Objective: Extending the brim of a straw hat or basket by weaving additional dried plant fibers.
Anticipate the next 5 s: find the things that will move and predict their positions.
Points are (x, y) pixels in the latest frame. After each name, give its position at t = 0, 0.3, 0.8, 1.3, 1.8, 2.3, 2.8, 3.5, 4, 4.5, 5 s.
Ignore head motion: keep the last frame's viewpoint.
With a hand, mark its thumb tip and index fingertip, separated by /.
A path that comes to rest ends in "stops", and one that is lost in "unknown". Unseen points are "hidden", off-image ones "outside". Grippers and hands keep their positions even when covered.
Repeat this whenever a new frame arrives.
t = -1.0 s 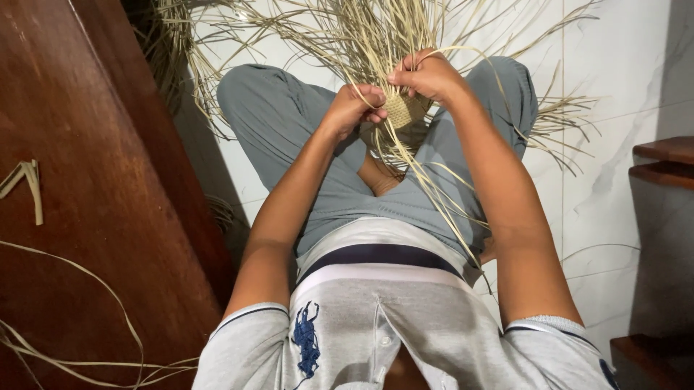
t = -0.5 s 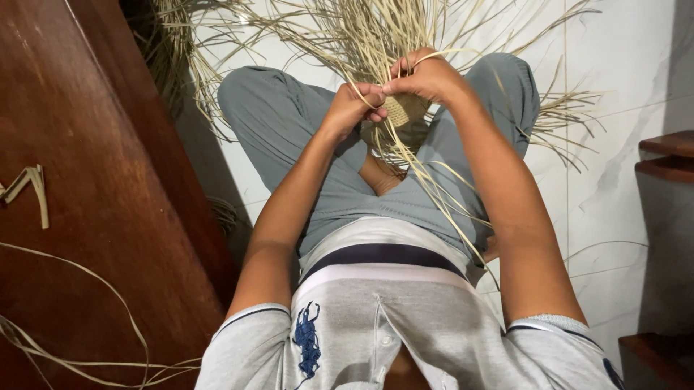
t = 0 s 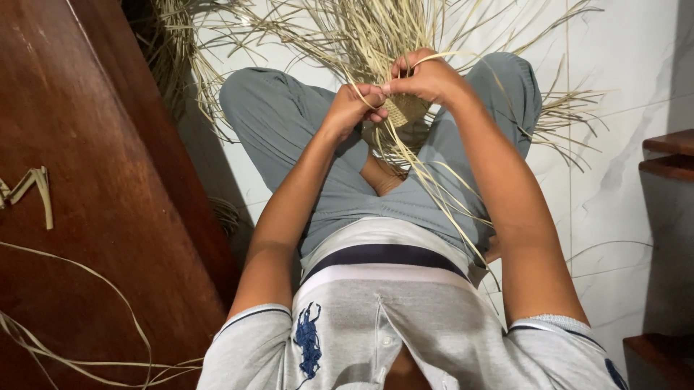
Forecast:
partly woven straw basket with loose fibers: (399, 113) (398, 115) (397, 112) (396, 105) (398, 108) (399, 104) (397, 108) (397, 105) (399, 96) (406, 95) (407, 94)
left hand: (381, 99)/(385, 99) (381, 97)/(379, 99) (382, 99)/(383, 103) (385, 102)/(385, 98) (388, 109)/(386, 108) (390, 109)/(384, 112) (384, 105)/(384, 99) (392, 110)/(386, 115) (381, 102)/(381, 102) (395, 105)/(387, 116) (394, 103)/(389, 113)
right hand: (390, 89)/(395, 86) (396, 101)/(392, 93) (388, 91)/(395, 83) (388, 83)/(388, 75) (387, 91)/(390, 91) (396, 116)/(393, 113) (388, 104)/(390, 98) (393, 91)/(392, 91) (396, 118)/(399, 112) (399, 115)/(405, 114) (402, 122)/(404, 125)

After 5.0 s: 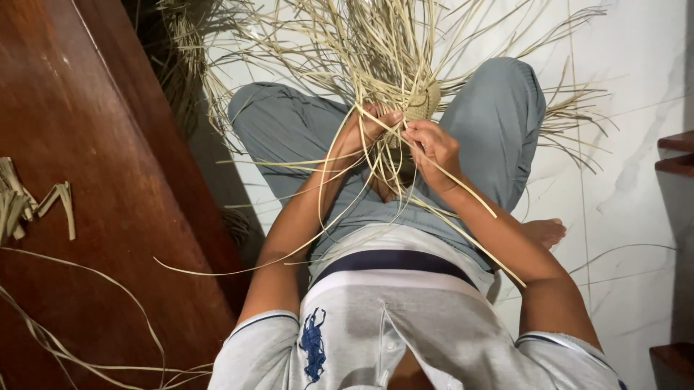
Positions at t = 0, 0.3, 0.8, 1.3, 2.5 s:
partly woven straw basket with loose fibers: (408, 107) (408, 108) (406, 117) (406, 116) (415, 88)
left hand: (395, 117)/(392, 125) (399, 118)/(395, 126) (399, 125)/(395, 125) (397, 120)/(400, 120) (400, 65)/(399, 66)
right hand: (404, 133)/(407, 137) (409, 131)/(409, 134) (382, 76)/(378, 82) (401, 87)/(404, 92) (373, 166)/(368, 145)

